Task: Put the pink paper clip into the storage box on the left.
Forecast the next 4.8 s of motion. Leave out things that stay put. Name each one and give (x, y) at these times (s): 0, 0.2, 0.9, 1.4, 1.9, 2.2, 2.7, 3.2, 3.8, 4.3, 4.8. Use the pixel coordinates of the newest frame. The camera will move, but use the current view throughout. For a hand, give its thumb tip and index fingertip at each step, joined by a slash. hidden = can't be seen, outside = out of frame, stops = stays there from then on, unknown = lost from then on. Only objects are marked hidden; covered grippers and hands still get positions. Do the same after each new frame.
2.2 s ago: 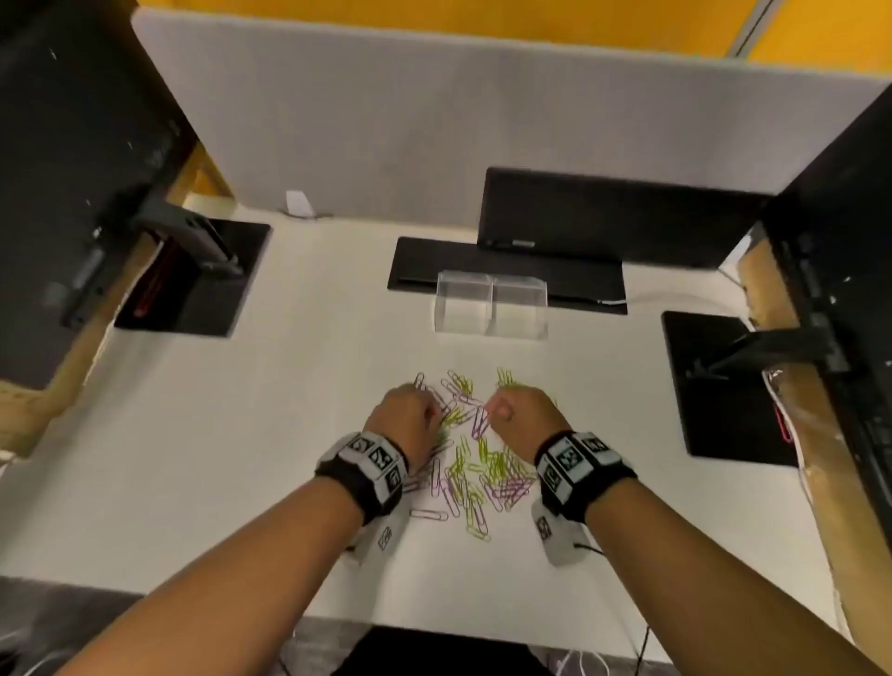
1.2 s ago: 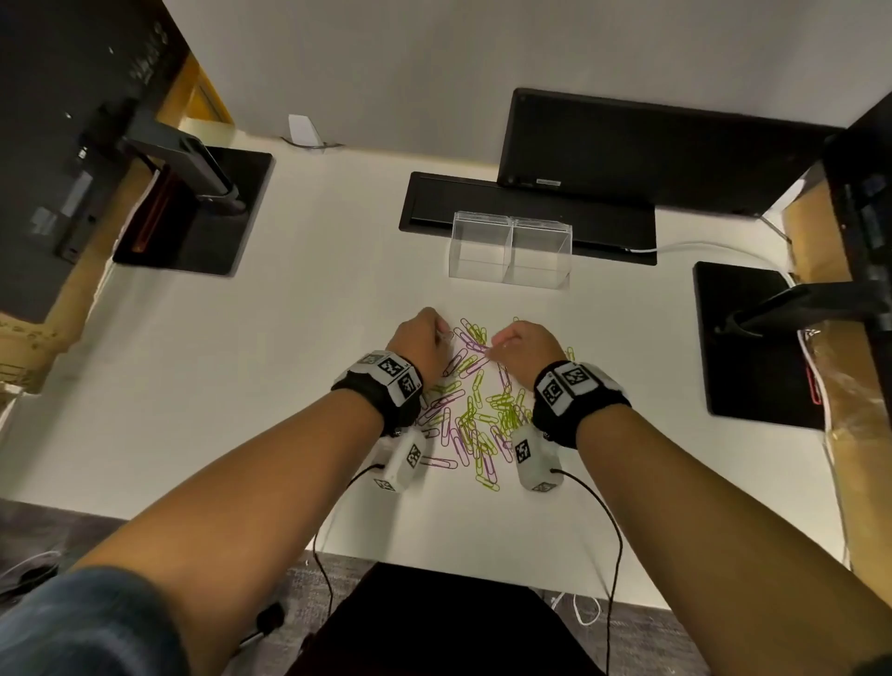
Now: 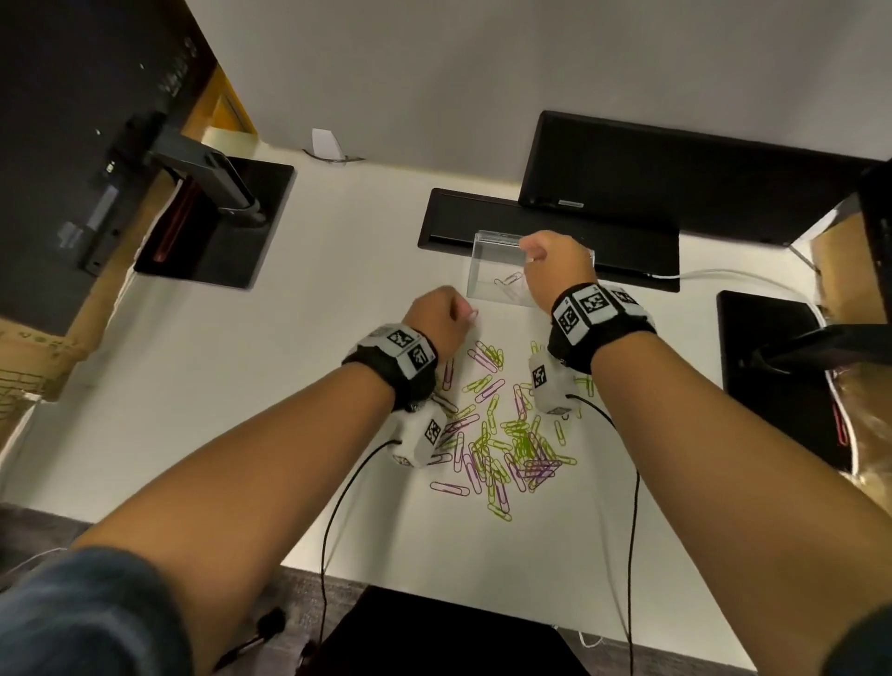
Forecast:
left hand: (473, 309)/(468, 315) (485, 255)/(487, 258) (472, 348)/(482, 342) (466, 360)/(465, 348) (476, 356)/(479, 347) (476, 354)/(479, 338) (439, 322)/(457, 307) (429, 334)/(422, 337) (437, 334)/(437, 336) (460, 259)/(464, 269) (512, 267)/(530, 255)
right hand: (539, 259)/(524, 239) (535, 309)/(515, 309) (515, 379)/(524, 388) (499, 386)/(497, 380) (517, 378)/(517, 393) (555, 354)/(543, 343) (561, 364)/(556, 373) (541, 366)/(547, 375) (539, 296)/(525, 298) (532, 254)/(513, 238) (538, 375)/(542, 375)

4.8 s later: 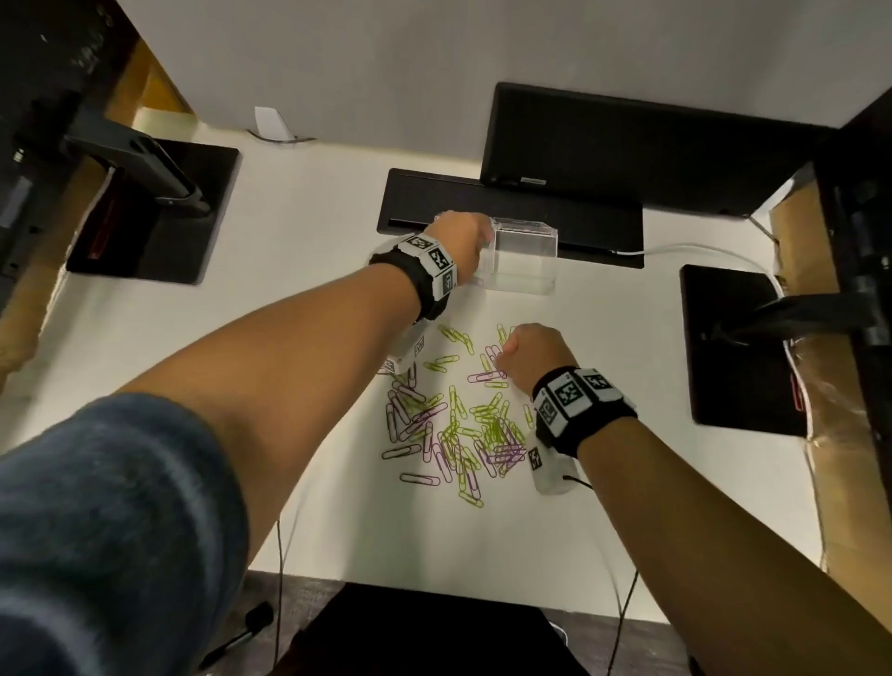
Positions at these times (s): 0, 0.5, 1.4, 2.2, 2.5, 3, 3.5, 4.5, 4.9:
left hand: (474, 250)/(492, 236) (416, 351)/(429, 354) (399, 343)/(412, 336) (411, 388)/(410, 385) (414, 349)/(415, 351) (460, 228)/(459, 234) (477, 273)/(475, 254) (436, 391)/(435, 374) (436, 391)/(431, 374)
right hand: (505, 359)/(510, 359) (499, 359)/(502, 353) (479, 378)/(479, 371) (488, 297)/(482, 293) (484, 252)/(471, 241) (537, 328)/(540, 342) (523, 387)/(538, 391) (519, 432)/(519, 433) (523, 392)/(513, 380)

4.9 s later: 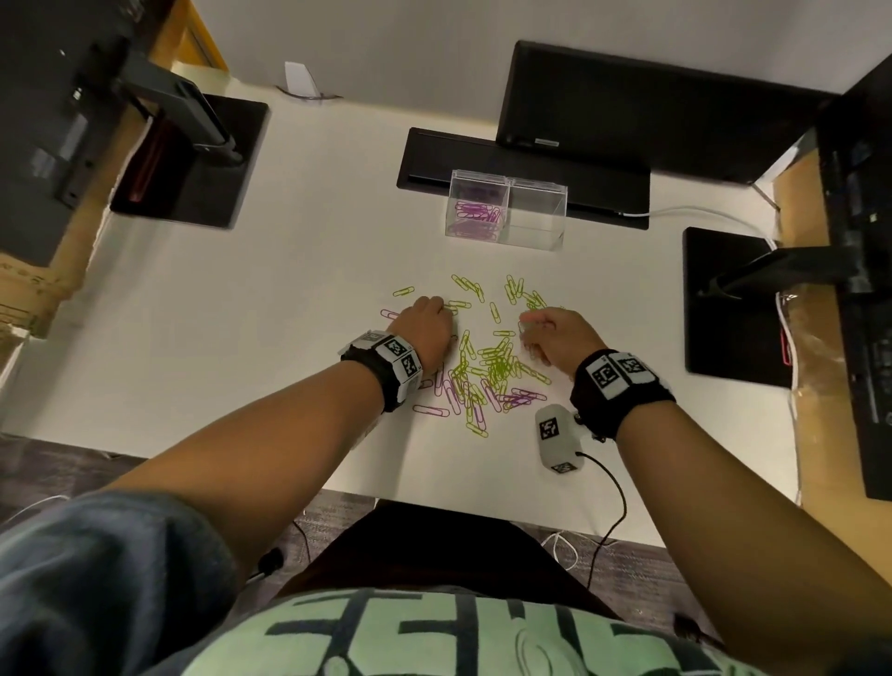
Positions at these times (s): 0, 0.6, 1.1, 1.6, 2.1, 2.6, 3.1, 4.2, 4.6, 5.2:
left hand: (448, 333)/(444, 319) (446, 333)/(438, 323) (398, 303)/(408, 321) (438, 353)/(428, 350) (441, 304)/(436, 308) (495, 219)/(493, 211) (479, 305)/(485, 309) (457, 356)/(458, 355) (441, 327)/(451, 338) (465, 340)/(462, 343)
right hand: (529, 335)/(520, 325) (480, 331)/(482, 335) (438, 367)/(453, 370) (485, 248)/(485, 256) (498, 201)/(485, 184) (505, 358)/(506, 366) (493, 383)/(505, 388) (518, 372)/(530, 380) (537, 341)/(522, 346) (507, 384)/(522, 385)

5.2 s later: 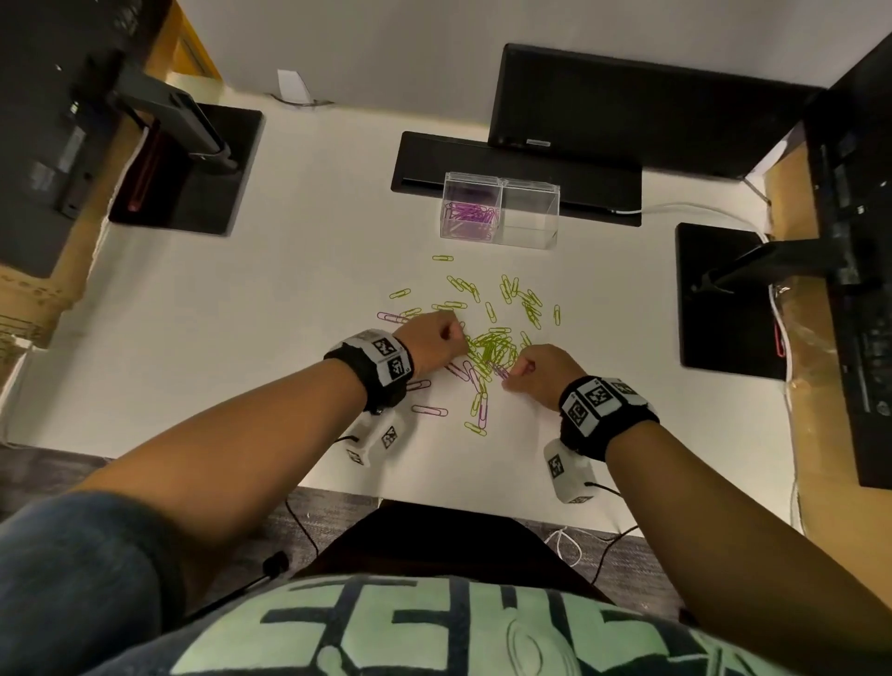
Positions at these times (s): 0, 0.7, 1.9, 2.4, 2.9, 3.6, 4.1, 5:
left hand: (461, 340)/(459, 343) (456, 354)/(452, 355) (467, 362)/(470, 362) (466, 371)/(457, 365) (431, 292)/(452, 291) (465, 210)/(476, 206) (465, 294)/(475, 293) (422, 364)/(423, 365)
right hand: (504, 383)/(519, 383) (521, 336)/(527, 345) (509, 358)/(526, 364) (538, 304)/(525, 300) (483, 179)/(473, 178) (492, 327)/(476, 336) (489, 414)/(486, 410) (480, 371)/(478, 374)

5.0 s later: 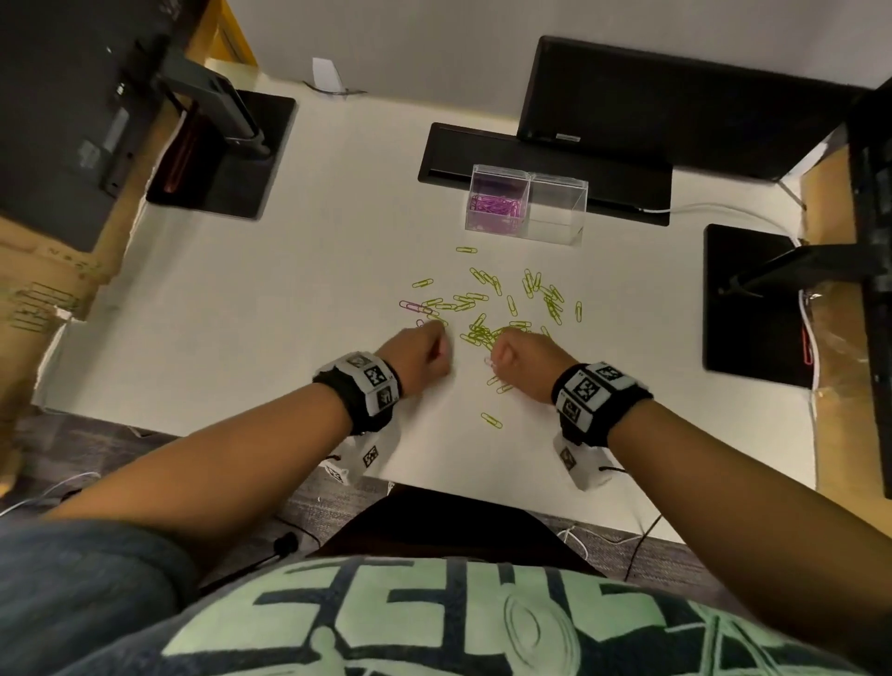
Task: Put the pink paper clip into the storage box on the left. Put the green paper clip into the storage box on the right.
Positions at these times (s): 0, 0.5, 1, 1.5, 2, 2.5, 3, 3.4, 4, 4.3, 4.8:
pink paper clip: (414, 307) (414, 307) (414, 307) (414, 307) (409, 304) (436, 297) hidden hidden hidden hidden hidden
bunch of green paper clips: hidden hidden hidden hidden hidden hidden (532, 279) (532, 279) (532, 279) (515, 294) (541, 253)
left hand: (443, 353)/(443, 355) (440, 367)/(430, 363) (382, 334)/(381, 340) (419, 325)/(403, 335) (393, 324)/(388, 329) (407, 219)/(418, 232) (491, 198)/(510, 184) (459, 217)/(468, 218) (470, 296)/(492, 266) (473, 295)/(495, 273) (471, 287)/(472, 281)
right hand: (499, 363)/(497, 366) (448, 323)/(453, 328) (431, 330)/(437, 335) (456, 302)/(450, 290) (413, 303)/(420, 303) (435, 294)/(442, 302) (550, 285)/(535, 291) (548, 188)/(535, 200) (535, 272)/(542, 279) (505, 305)/(517, 277) (512, 302)/(509, 297)

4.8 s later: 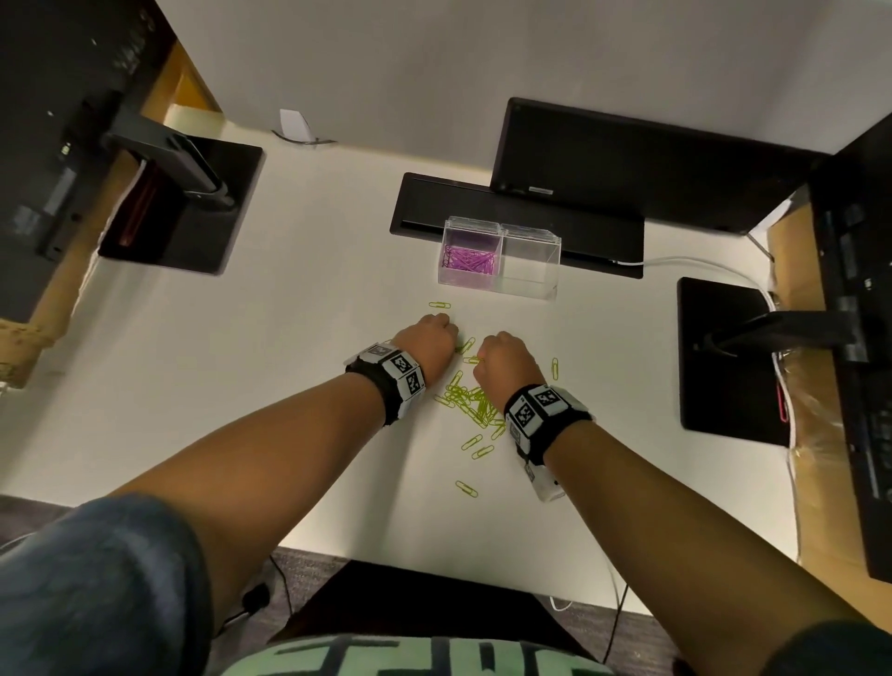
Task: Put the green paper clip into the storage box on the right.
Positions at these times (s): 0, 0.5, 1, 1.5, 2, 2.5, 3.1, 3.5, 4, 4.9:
bunch of green paper clips: (515, 312) (543, 268) (529, 271) stops
left hand: (444, 344)/(446, 337) (434, 302)/(438, 309) (501, 252)/(500, 266) (527, 281)/(532, 268) (483, 397)/(502, 395) (468, 383)/(469, 384) (467, 343)/(466, 345) (520, 257)/(513, 258) (488, 295)/(486, 305) (463, 383)/(452, 373)
right hand: (487, 360)/(484, 353) (543, 252)/(546, 248) (568, 261)/(552, 260) (530, 366)/(549, 352) (520, 377)/(519, 359) (534, 355)/(522, 346) (551, 257)/(539, 245) (476, 388)/(488, 358) (488, 376)/(485, 376) (519, 342)/(510, 333)

